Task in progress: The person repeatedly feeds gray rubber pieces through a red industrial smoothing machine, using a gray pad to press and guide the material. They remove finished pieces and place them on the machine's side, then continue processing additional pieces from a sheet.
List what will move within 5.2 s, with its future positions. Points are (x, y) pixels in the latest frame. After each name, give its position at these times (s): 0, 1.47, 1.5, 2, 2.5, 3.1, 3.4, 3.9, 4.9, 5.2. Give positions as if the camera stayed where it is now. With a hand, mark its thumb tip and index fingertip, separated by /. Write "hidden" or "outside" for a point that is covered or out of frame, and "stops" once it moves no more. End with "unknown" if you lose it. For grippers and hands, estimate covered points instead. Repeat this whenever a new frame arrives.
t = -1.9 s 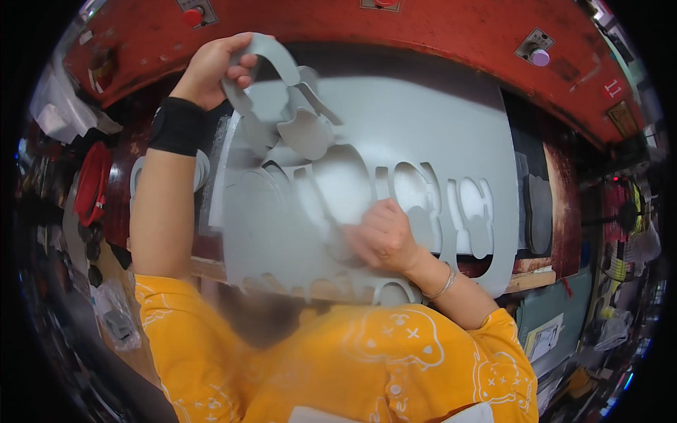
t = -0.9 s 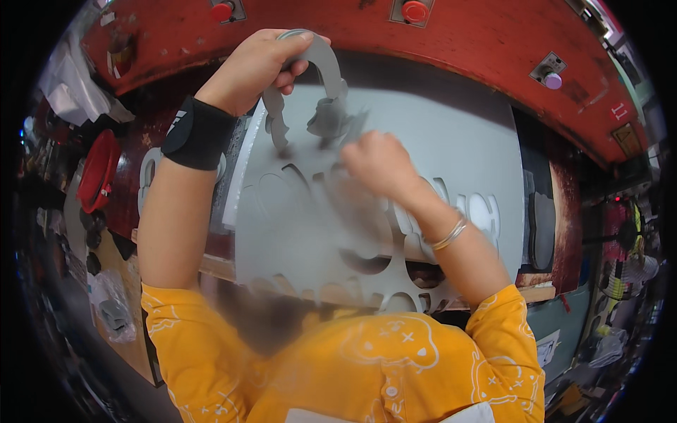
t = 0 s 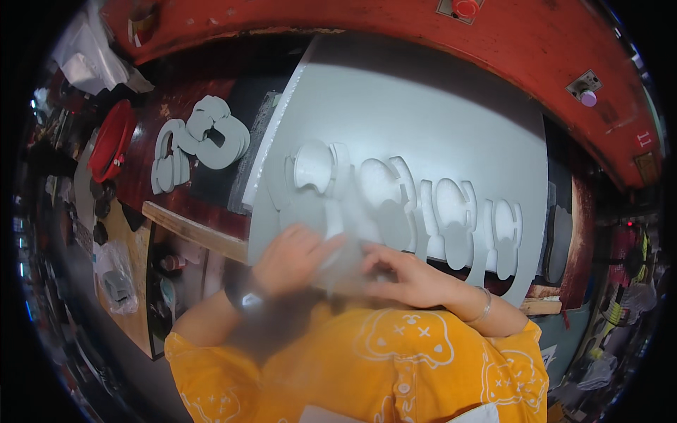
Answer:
stack of gray curved cut pieces: (338, 264) (286, 132) (292, 138) (265, 164) (257, 164) (265, 151) (263, 157) (295, 143) (216, 134) (216, 134)
left hand: (327, 265)/(344, 235) (226, 34)/(279, 62) (227, 38)/(284, 66) (141, 103)/(250, 114) (165, 103)/(228, 103) (163, 91)/(229, 108) (130, 76)/(244, 83) (257, 62)/(332, 72) (261, 228)/(245, 194) (263, 181)/(253, 156)
right hand: (366, 281)/(361, 267) (344, 202)/(351, 104) (342, 210)/(344, 110) (357, 213)/(336, 123) (343, 202)/(331, 137) (383, 151)/(374, 132) (392, 147)/(381, 125) (363, 186)/(349, 145) (541, 268)/(554, 250) (527, 281)/(546, 259)

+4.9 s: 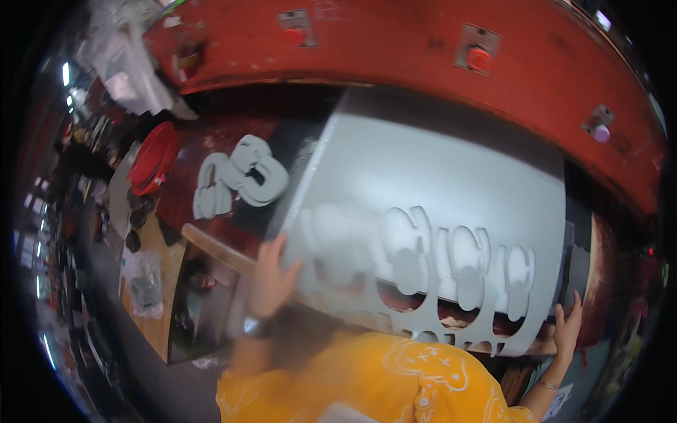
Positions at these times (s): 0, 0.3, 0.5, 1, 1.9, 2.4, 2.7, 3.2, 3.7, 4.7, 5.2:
large gray rubber sheet: (423, 217) (433, 225) (443, 229) (439, 229) stops
dark gray pad-shaped cutting die: (578, 275) (578, 275) (578, 275) (572, 277) (384, 184) (376, 179) (376, 188) (373, 193) (373, 193) (352, 228) (343, 245)
dark red sliding press table with wooden handle: (391, 227) (391, 227) (391, 227) (391, 227) (391, 227) (391, 227) (391, 227) (380, 233) (382, 244) (391, 252) (379, 282)
left hand: (293, 261)/(281, 230) (298, 220)/(291, 197) (305, 178)/(303, 163) (300, 233)/(303, 208) (330, 237)/(331, 214) (333, 240)/(333, 214) (329, 242)/(331, 216) (338, 292)/(331, 287) (342, 274)/(331, 273) (341, 277)/(330, 278) (322, 341)/(314, 342)
right hand: (556, 307)/(571, 290) (540, 321)/(561, 299) (539, 312)/(558, 291) (552, 303)/(576, 283) (382, 228)/(386, 190) (362, 217)/(365, 183) (390, 230)/(407, 193) (391, 226)/(417, 188) (634, 215)/(652, 227) (442, 325)/(454, 312) (333, 288)/(342, 253)

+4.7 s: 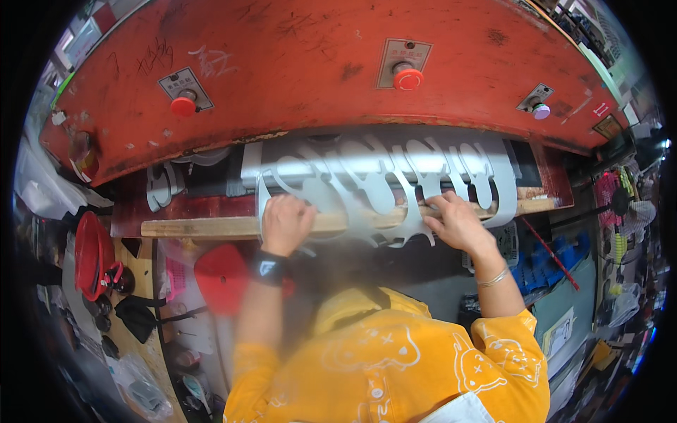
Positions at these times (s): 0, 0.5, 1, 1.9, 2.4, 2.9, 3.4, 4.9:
dark gray pad-shaped cutting die: (309, 164) (304, 183) (375, 188) (380, 140) (380, 140) (380, 140) (359, 171) hidden
dark red sliding press table with wooden handle: (349, 190) (350, 224) (348, 243) (352, 222) (357, 215) (357, 209) (361, 236) (363, 243)
left hand: (313, 208)/(302, 215) (318, 293)/(309, 298) (321, 332)/(315, 334) (307, 238)/(296, 243) (308, 212)/(296, 221) (307, 225)/(297, 234) (311, 306)/(303, 314) (318, 298)/(311, 305)
right hand: (428, 218)/(432, 204) (309, 221)/(308, 177) (384, 237)/(378, 201) (532, 90)/(557, 92) (444, 225)/(446, 205) (445, 239)/(446, 219) (363, 213)/(369, 171) (542, 176)/(562, 166)

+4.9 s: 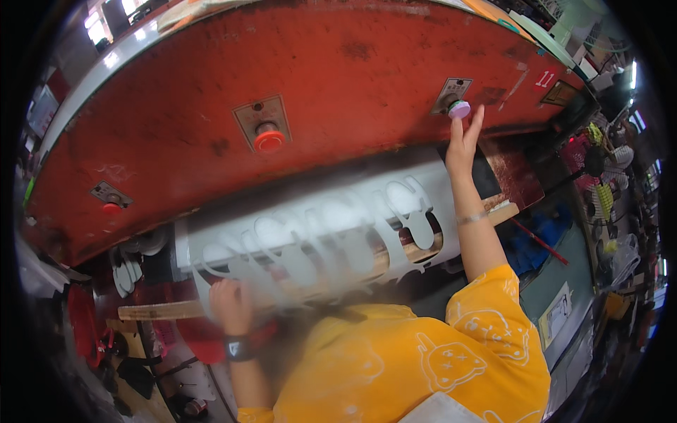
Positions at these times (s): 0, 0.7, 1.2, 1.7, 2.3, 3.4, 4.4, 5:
dark gray pad-shaped cutting die: hidden (340, 168) (326, 154) (384, 140) (391, 151) hidden (412, 218) (494, 237)
dark red sliding press table with wooden handle: (317, 249) (325, 245) (319, 228) (324, 217) (323, 228) (333, 247) (337, 278) (333, 292)
left hand: (245, 283)/(240, 291) (243, 281)/(238, 290) (245, 291)/(238, 302) (250, 298)/(241, 307) (257, 298)/(250, 306) (248, 288)/(241, 296) (226, 370)/(223, 363) (226, 376)/(213, 364)
right hand: (453, 120)/(480, 108) (455, 223)/(462, 224) (332, 180)/(344, 138) (390, 172)/(389, 144) (427, 152)/(436, 137) (457, 226)/(457, 224) (423, 260)/(430, 224) (492, 265)/(500, 250)

